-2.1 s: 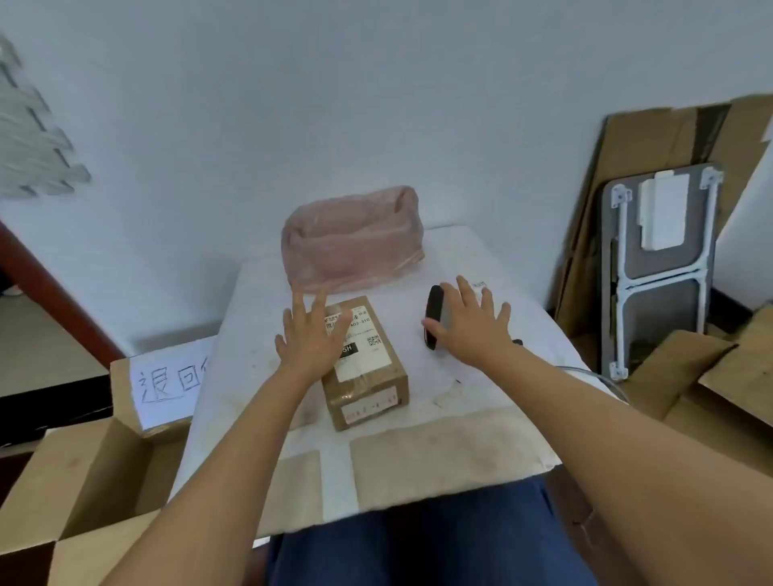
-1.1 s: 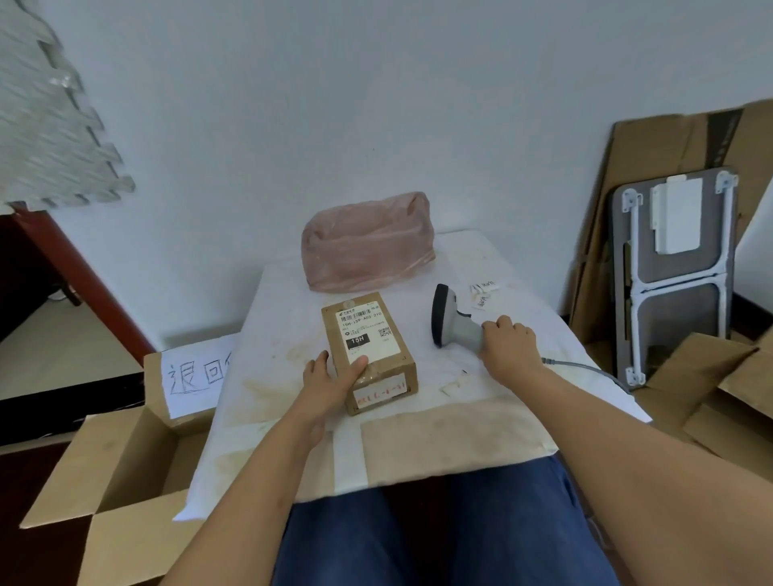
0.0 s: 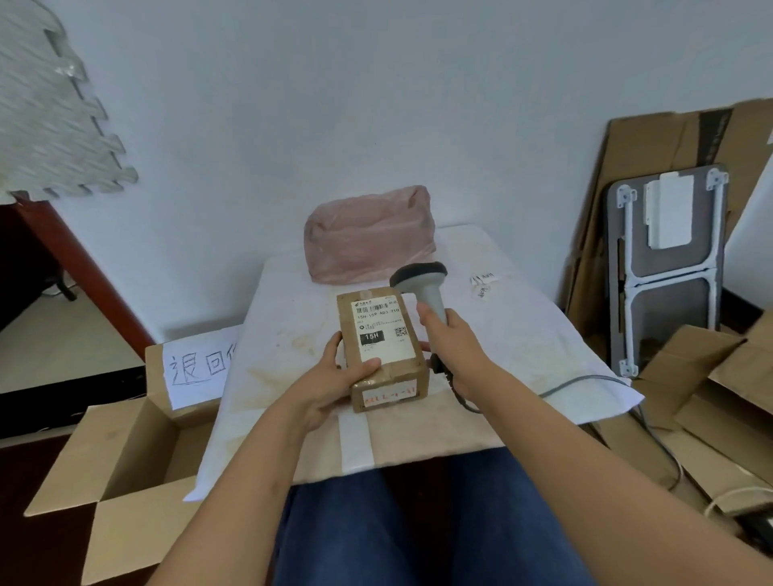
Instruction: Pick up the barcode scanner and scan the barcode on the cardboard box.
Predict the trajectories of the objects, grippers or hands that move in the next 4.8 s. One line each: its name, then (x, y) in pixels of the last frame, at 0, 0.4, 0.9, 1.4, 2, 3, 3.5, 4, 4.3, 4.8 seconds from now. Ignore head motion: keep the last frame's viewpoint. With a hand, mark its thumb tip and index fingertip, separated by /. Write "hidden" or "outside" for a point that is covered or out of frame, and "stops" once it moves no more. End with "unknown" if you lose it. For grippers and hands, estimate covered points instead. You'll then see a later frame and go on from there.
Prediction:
small cardboard box with shipping label: (382, 344) (371, 299) (386, 285) stops
gray and black barcode scanner: (425, 290) (457, 218) (436, 286) (433, 314) (413, 318) (432, 324) stops
left hand: (381, 364)/(348, 331) (374, 344)/(336, 294) (393, 327)/(351, 282) (394, 327)/(352, 282) (395, 332)/(355, 282) (396, 320)/(356, 281) stops
right hand: (422, 300)/(419, 318) (430, 256)/(443, 256) (418, 298)/(427, 295) (411, 328)/(410, 330) (398, 335)/(407, 329) (417, 347)/(420, 353) (421, 341)/(427, 355) (417, 342)/(422, 355) (417, 344)/(426, 359) (418, 345)/(426, 360)

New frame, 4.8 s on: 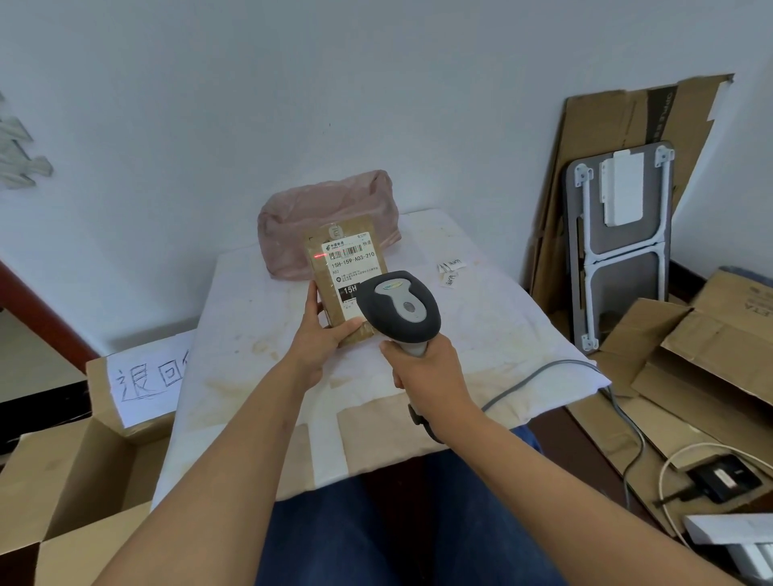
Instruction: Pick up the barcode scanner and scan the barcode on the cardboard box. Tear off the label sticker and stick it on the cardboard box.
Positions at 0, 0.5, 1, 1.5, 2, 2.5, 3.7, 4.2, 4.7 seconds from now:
small cardboard box with shipping label: (347, 277) (346, 277) (353, 281) (353, 279) (347, 325) (351, 334) (357, 341) stops
gray and black barcode scanner: (402, 318) (401, 295) (425, 310) (428, 323) (420, 321) (419, 324) (455, 328) stops
small white handwritten label sticker: (447, 277) (447, 277) (447, 277) (447, 277) hidden hidden (449, 276) (433, 241) (376, 278)
left hand: (362, 321)/(318, 277) (361, 323)/(316, 278) (359, 322)/(318, 278) (361, 319)/(320, 279) (349, 334)/(318, 318) (335, 322)/(307, 309) (365, 266)/(372, 257) (380, 250)/(387, 242) (354, 277)/(365, 284)
right hand: (388, 345)/(397, 361) (378, 313)/(394, 319) (434, 333)/(437, 308) (433, 348)/(438, 313) (404, 314)/(422, 276) (415, 305)/(410, 293) (457, 273)/(458, 279) (443, 239)/(442, 243) (388, 274)/(388, 277)

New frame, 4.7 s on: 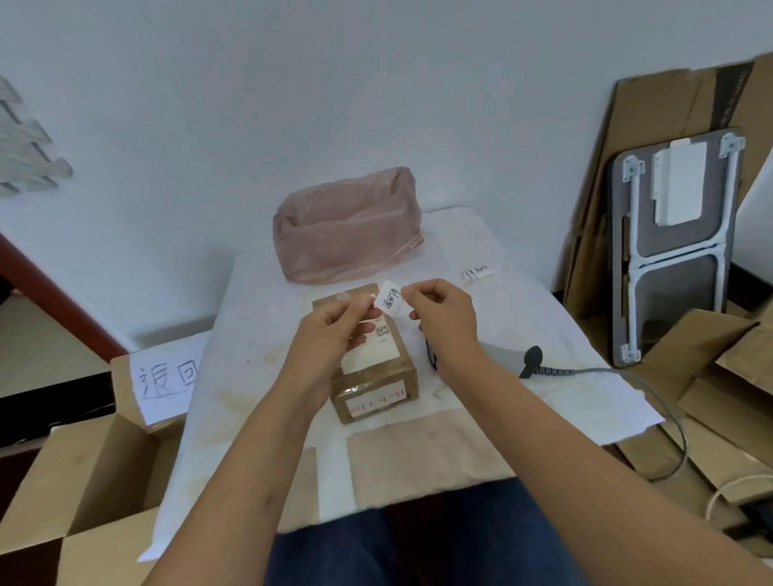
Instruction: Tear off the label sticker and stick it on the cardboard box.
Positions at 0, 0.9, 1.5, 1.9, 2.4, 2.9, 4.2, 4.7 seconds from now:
small white handwritten label sticker: (390, 298) (361, 316) (364, 317) (368, 318) (376, 319) (378, 320) (300, 277) (273, 266)
white sticker backing paper: hidden hidden hidden hidden hidden hidden (358, 231) (344, 206)
left hand: (367, 294)/(379, 300) (346, 324)/(353, 324) (348, 324)/(355, 323) (350, 323)/(357, 323) (377, 321)/(379, 322) (376, 321)/(380, 320) (300, 280)/(304, 284) (272, 269)/(276, 273)
right hand: (405, 290)/(405, 293) (388, 313)/(380, 314) (375, 320)/(375, 321) (383, 319)/(379, 321) (386, 320)/(383, 322) (385, 320)/(383, 323) (373, 232)/(370, 222) (361, 198)/(371, 196)

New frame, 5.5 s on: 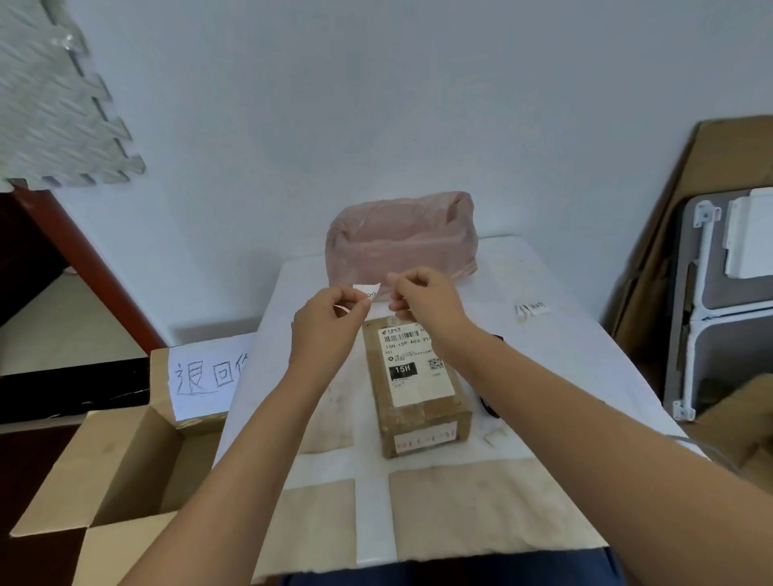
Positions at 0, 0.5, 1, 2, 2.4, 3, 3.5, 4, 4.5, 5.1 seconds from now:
small white handwritten label sticker: (367, 291) (426, 344) (438, 344) (410, 355) (410, 355) (408, 355) (408, 353) (407, 355) (407, 355) (398, 356)
left hand: (365, 298)/(369, 303) (408, 342)/(410, 344) (390, 356)/(391, 333) (393, 348)/(394, 357) (394, 337)/(396, 349) (393, 338)/(394, 345) (389, 339)/(388, 345) (393, 344)/(383, 334) (392, 349)/(398, 344) (399, 352)/(397, 342)
right hand: (391, 277)/(394, 288) (426, 319)/(425, 325) (449, 326)/(446, 330) (422, 338)/(422, 337) (422, 339)/(422, 338) (419, 344)/(417, 337) (423, 344)/(416, 335) (422, 345)/(415, 336) (422, 344)/(415, 336) (398, 348)/(395, 339)

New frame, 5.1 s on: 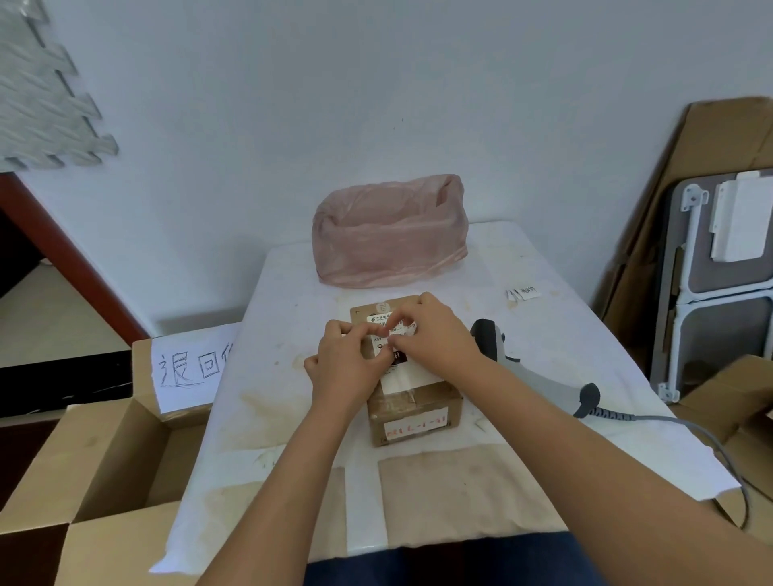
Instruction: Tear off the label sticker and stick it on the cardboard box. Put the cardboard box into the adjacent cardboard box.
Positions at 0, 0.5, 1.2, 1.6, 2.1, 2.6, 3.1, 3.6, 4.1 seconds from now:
small cardboard box with shipping label: (407, 373) (407, 373) (407, 373) (407, 373) (405, 370) (405, 367) (233, 378) (91, 462) (173, 452)
small white handwritten label sticker: (388, 341) (391, 342) (398, 343) (398, 342) (406, 345) stops
left hand: (389, 338)/(387, 328) (389, 342)/(387, 330) (388, 343)/(387, 331) (387, 342)/(386, 331) (377, 336)/(371, 321) (394, 403)/(356, 339) (231, 427)/(187, 376) (74, 476)/(60, 471) (143, 449)/(145, 461)
right hand: (388, 334)/(385, 325) (398, 335)/(397, 327) (430, 332)/(401, 330) (433, 337)/(412, 330) (442, 346)/(427, 341) (453, 347)/(437, 360) (374, 383)/(364, 382) (165, 396)/(170, 400) (140, 381)/(147, 384)

